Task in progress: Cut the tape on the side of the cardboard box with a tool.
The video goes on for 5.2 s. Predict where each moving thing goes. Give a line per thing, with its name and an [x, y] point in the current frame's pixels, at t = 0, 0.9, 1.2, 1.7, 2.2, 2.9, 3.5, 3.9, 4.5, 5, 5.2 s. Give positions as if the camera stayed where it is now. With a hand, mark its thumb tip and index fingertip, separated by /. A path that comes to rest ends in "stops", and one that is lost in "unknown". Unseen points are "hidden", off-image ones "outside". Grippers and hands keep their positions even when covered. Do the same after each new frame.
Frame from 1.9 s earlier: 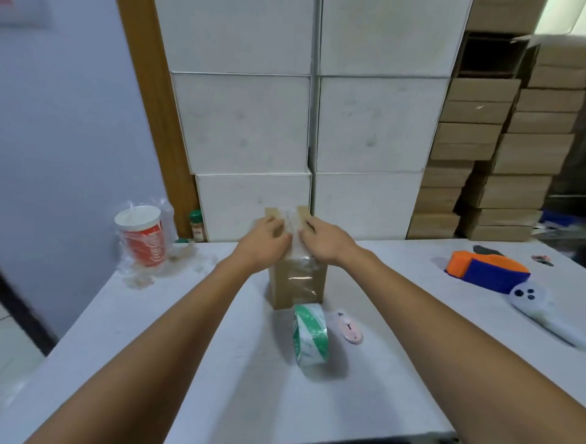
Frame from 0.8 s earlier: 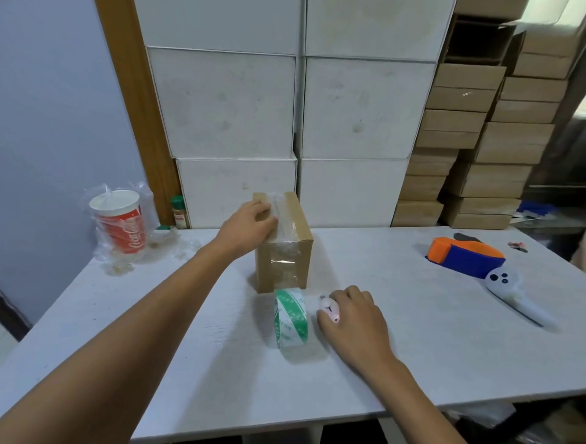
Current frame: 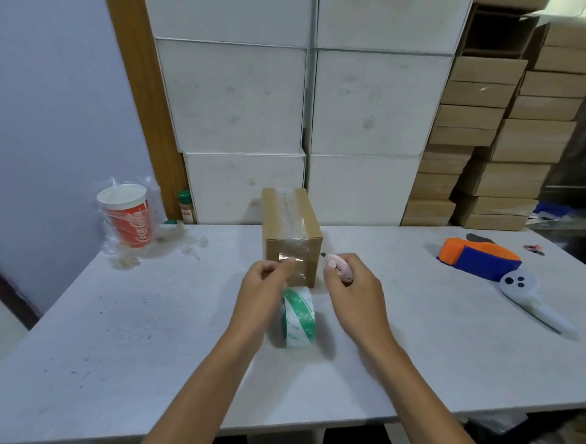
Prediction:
clear tape roll with green and white core: [298, 317] [300, 316] [301, 316] [300, 316] [299, 314] [299, 316] [299, 314] [297, 313] [272, 325] [266, 339] [266, 339]
small pink oval cutter: [339, 267] [293, 252] [291, 251] [290, 250] [290, 249] [294, 252] [304, 257] [321, 267] [313, 275] [315, 283] [318, 289]
left hand: [290, 256]/[289, 266] [284, 262]/[300, 265] [284, 263]/[301, 268] [283, 260]/[298, 268] [282, 256]/[297, 262] [285, 256]/[298, 265] [284, 256]/[297, 265] [279, 253]/[290, 263] [256, 290]/[239, 257] [226, 341]/[233, 326] [230, 345]/[234, 322]
right hand: [331, 264]/[326, 265] [293, 255]/[292, 257] [292, 254]/[289, 255] [290, 254]/[289, 256] [290, 251]/[292, 256] [296, 253]/[297, 258] [305, 258]/[306, 258] [321, 269]/[325, 272] [314, 276]/[318, 282] [317, 283]/[316, 288] [319, 289]/[318, 293]

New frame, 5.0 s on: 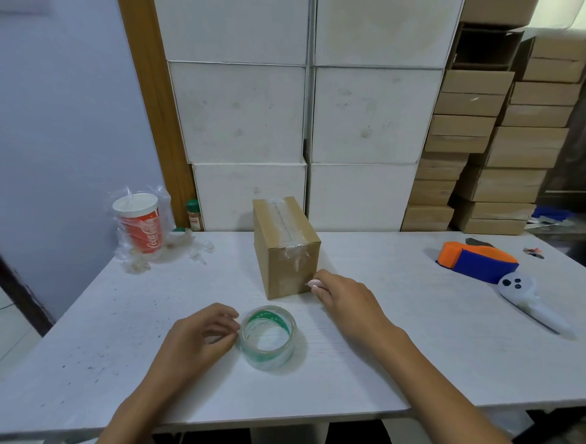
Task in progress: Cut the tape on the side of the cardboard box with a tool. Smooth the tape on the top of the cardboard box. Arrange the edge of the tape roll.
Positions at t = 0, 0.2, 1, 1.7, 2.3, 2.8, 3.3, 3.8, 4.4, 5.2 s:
clear tape roll with green and white core: [268, 337] [268, 337] [268, 337] [268, 337] [268, 337] [268, 337] [268, 337] [263, 334] [279, 302] [292, 306]
left hand: [231, 339]/[238, 325] [235, 343]/[238, 321] [238, 289]/[237, 263] [285, 253]/[289, 234] [278, 251]/[283, 236] [237, 298]/[252, 276] [232, 333]/[239, 330] [237, 325]/[238, 328] [274, 274]/[280, 271] [291, 276]/[281, 268]
right hand: [318, 284]/[317, 289] [320, 290]/[318, 295] [325, 273]/[322, 249] [302, 251]/[298, 237] [304, 249]/[301, 237] [304, 249]/[301, 237] [306, 253]/[301, 235] [239, 344]/[249, 282] [276, 304]/[278, 270] [297, 278]/[298, 258]

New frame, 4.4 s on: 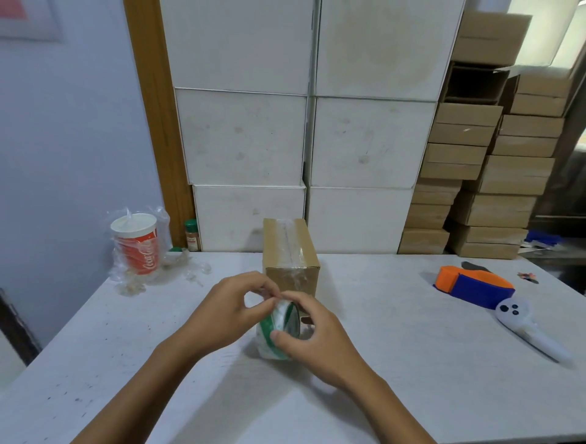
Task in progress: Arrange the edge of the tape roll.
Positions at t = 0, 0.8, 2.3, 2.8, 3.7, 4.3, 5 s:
clear tape roll with green and white core: [278, 329] [291, 333] [297, 333] [297, 335] [294, 342] stops
left hand: [274, 299]/[280, 297] [291, 301]/[281, 294] [287, 306]/[292, 304] [288, 303]/[292, 304] [289, 301]/[297, 293] [288, 312]/[296, 315] [268, 317]/[287, 314]
right hand: [276, 332]/[278, 296] [298, 304]/[299, 284] [298, 300]/[296, 300] [299, 300]/[295, 304] [299, 296]/[292, 301] [298, 302]/[294, 314] [291, 309]/[290, 303]

